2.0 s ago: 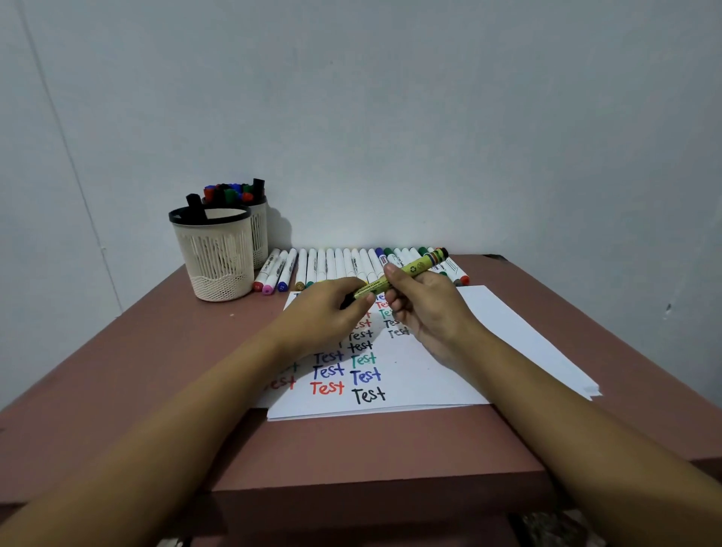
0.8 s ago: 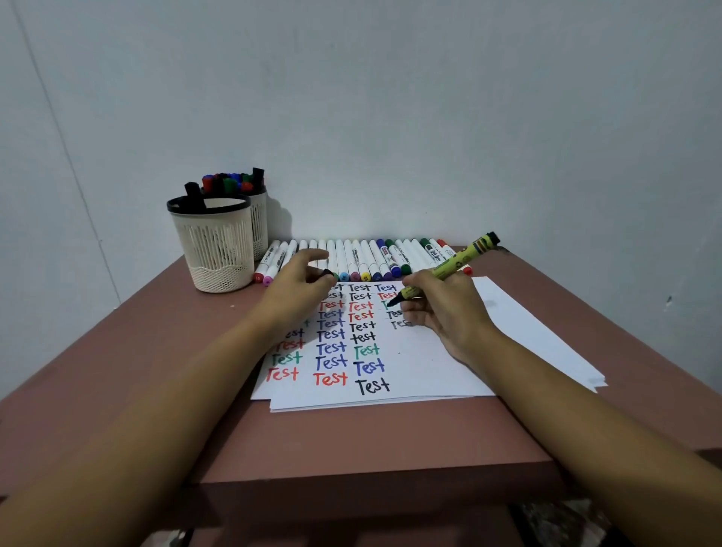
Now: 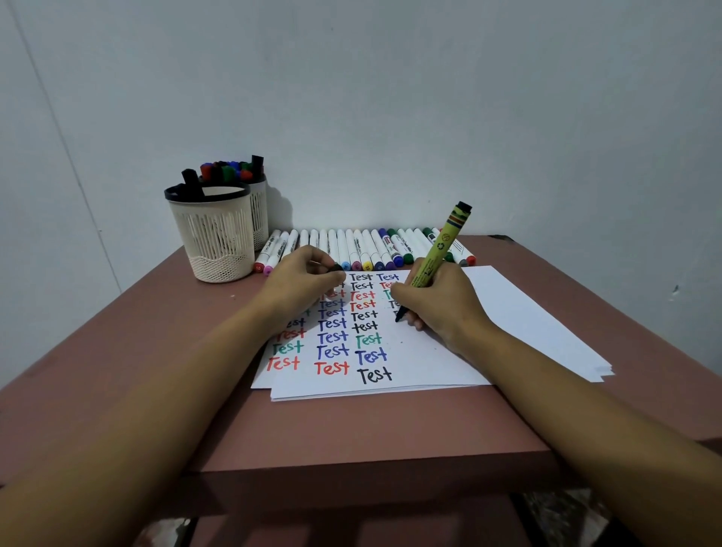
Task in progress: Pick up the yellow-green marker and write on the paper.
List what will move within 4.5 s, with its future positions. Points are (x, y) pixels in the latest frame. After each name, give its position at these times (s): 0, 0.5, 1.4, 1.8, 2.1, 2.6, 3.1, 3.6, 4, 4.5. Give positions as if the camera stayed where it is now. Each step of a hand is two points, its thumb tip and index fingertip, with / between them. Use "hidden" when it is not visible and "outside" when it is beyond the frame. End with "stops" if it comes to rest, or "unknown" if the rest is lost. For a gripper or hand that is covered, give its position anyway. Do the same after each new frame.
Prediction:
yellow-green marker: (437, 256) (436, 257) (439, 256) (444, 253) (441, 255) (443, 253) (450, 250) (470, 241) (444, 246) (426, 250)
black marker cap: (335, 268) (334, 268) (335, 269) (335, 269) (335, 268) (336, 269) (337, 265) (355, 269) (364, 270) (367, 279)
left hand: (344, 273)/(336, 267) (343, 272)/(335, 266) (345, 273)/(336, 266) (344, 272)/(336, 266) (345, 274)/(336, 268) (345, 274)/(337, 266) (344, 267)/(341, 264) (361, 277)/(364, 265) (370, 277)/(375, 266) (381, 280)/(373, 282)
right hand: (393, 289)/(410, 292) (395, 289)/(413, 292) (399, 289)/(420, 290) (405, 284)/(425, 287) (402, 286)/(425, 288) (408, 281)/(429, 285) (418, 278)/(437, 284) (424, 241)/(421, 253) (397, 247)/(399, 253) (387, 254)/(390, 267)

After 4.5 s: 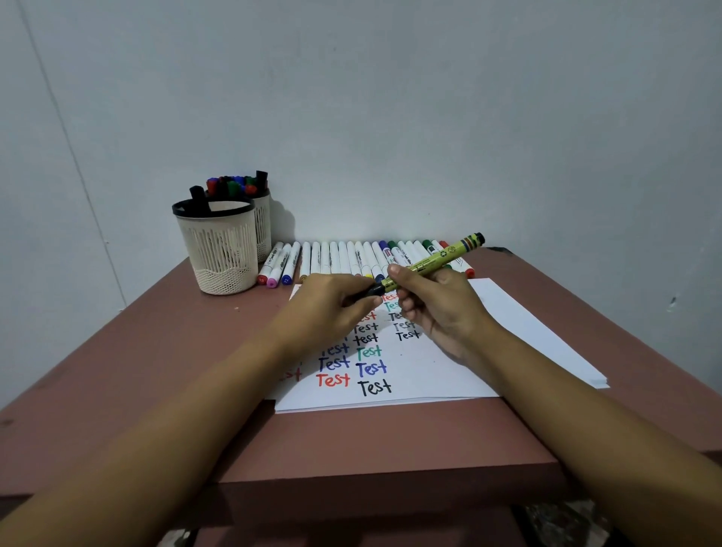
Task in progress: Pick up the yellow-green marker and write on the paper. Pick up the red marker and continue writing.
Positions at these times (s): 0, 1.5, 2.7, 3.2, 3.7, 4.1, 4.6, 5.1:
yellow-green marker: (425, 265) (190, 126) (181, 203) stops
black marker cap: (368, 292) (153, 84) (177, 198) stops
red whiteboard marker: (460, 264) (460, 264) (460, 264) (454, 256) (465, 250) (395, 271) (395, 269) (392, 263)
red marker cap: (470, 273) (470, 273) (470, 273) (435, 274) (394, 276) (358, 278) hidden hidden
left hand: (381, 294)/(373, 295) (167, 93)/(164, 78) (355, 300)/(349, 290) (357, 303)/(351, 288) (354, 297)/(352, 287) (362, 286)/(360, 248) (369, 288)/(359, 289) (375, 281)/(368, 264)
right hand: (388, 268)/(390, 281) (379, 301)/(381, 296) (382, 306)/(382, 299) (471, 264)/(471, 263) (479, 261)/(478, 258) (435, 254)/(439, 265) (383, 260)/(385, 277) (391, 250)/(387, 268)

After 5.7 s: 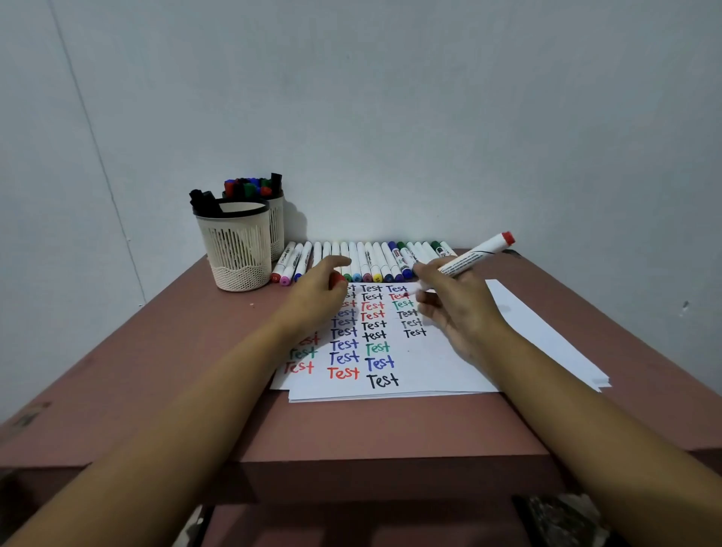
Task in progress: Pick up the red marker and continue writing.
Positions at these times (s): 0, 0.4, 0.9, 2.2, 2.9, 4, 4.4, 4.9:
red whiteboard marker: (461, 262) (447, 275) (437, 275) (444, 273) (449, 276) (471, 270) (470, 261) (441, 263)
red marker cap: hidden (339, 281) (343, 282) (343, 284) (343, 284) (348, 280) (361, 278) (376, 285)
left hand: (344, 273)/(351, 254) (350, 283)/(340, 272) (353, 286)/(345, 275) (353, 286)/(347, 275) (354, 285)/(346, 274) (355, 280)/(357, 271) (368, 282)/(368, 273) (382, 288)/(386, 277)
right hand: (413, 265)/(426, 272) (409, 300)/(421, 304) (408, 299)/(416, 307) (414, 295)/(428, 307) (415, 295)/(422, 306) (431, 281)/(438, 295) (422, 261)/(425, 272) (398, 263)/(397, 270)

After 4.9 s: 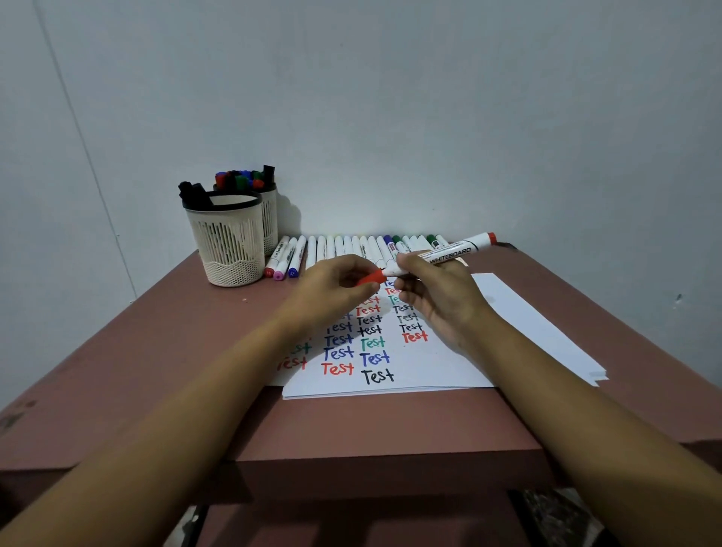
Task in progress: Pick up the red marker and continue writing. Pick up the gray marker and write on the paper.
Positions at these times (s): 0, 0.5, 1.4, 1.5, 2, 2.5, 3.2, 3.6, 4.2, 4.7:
red whiteboard marker: (438, 256) (429, 259) (307, 211) (274, 180) (222, 182) (218, 201) stops
red marker cap: (371, 279) (376, 277) (276, 193) (243, 156) (214, 165) (217, 199) stops
gray marker with white barrel: (443, 241) (443, 241) (443, 241) (443, 241) (443, 241) (443, 241) (455, 247) (457, 243) (394, 265) (413, 257)
left hand: (378, 282)/(382, 271) (386, 281)/(380, 275) (289, 192)/(281, 178) (256, 156)/(249, 142) (220, 173)/(213, 154) (332, 247)/(333, 239) (355, 292)/(354, 279) (355, 293)/(353, 280) (369, 282)/(366, 245) (376, 278)/(369, 271)
right hand: (394, 256)/(393, 263) (387, 254)/(398, 271) (383, 297)/(390, 287) (384, 296)/(391, 285) (382, 294)/(387, 282) (383, 297)/(387, 286) (467, 262)/(462, 262) (479, 261)/(477, 262) (434, 254)/(429, 262) (390, 260)/(386, 269)

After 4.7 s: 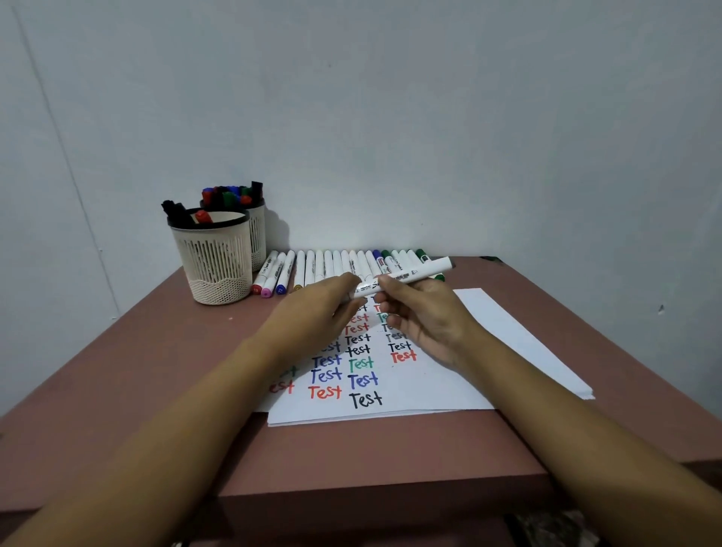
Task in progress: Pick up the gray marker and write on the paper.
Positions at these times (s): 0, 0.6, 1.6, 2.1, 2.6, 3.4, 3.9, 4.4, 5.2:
gray marker with white barrel: (400, 277) (401, 277) (453, 293) (447, 296) (446, 297) (449, 296) (454, 294) (457, 293) (472, 291)
white marker cap: hidden (343, 297) (325, 303) stops
left hand: (364, 297)/(357, 289) (370, 298)/(357, 278) (333, 299)/(332, 289) stops
right hand: (377, 279)/(374, 288) (382, 278)/(375, 280) (402, 314)/(424, 323) (401, 324)/(425, 328) (403, 325)/(428, 330) (408, 319)/(431, 326) (413, 314)/(433, 323) (418, 312)/(434, 321) (431, 305)/(440, 313)

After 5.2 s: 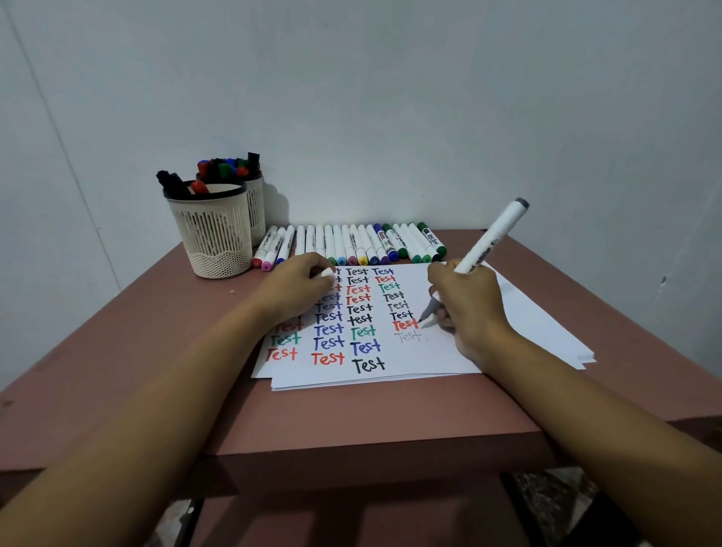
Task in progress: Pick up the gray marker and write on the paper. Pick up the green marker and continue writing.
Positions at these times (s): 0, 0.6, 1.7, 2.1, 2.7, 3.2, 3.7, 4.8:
gray marker with white barrel: (475, 257) (446, 238) (429, 245) (427, 245) (372, 224) (228, 157) (201, 165) (220, 178)
white marker cap: (326, 272) (342, 266) (370, 269) (370, 266) (327, 221) (194, 123) (189, 143) (216, 168)
left hand: (333, 270)/(335, 264) (353, 265)/(351, 258) (374, 271)/(377, 267) (379, 270)/(373, 264) (336, 226)/(333, 221) (199, 123)/(187, 102) (194, 143)/(187, 129) (338, 281)/(336, 266)
right hand: (433, 273)/(442, 280) (389, 240)/(404, 249) (395, 241)/(390, 258) (396, 243)/(395, 256) (424, 202)/(391, 231) (368, 285)/(367, 279) (366, 286)/(364, 277) (442, 237)/(436, 245)

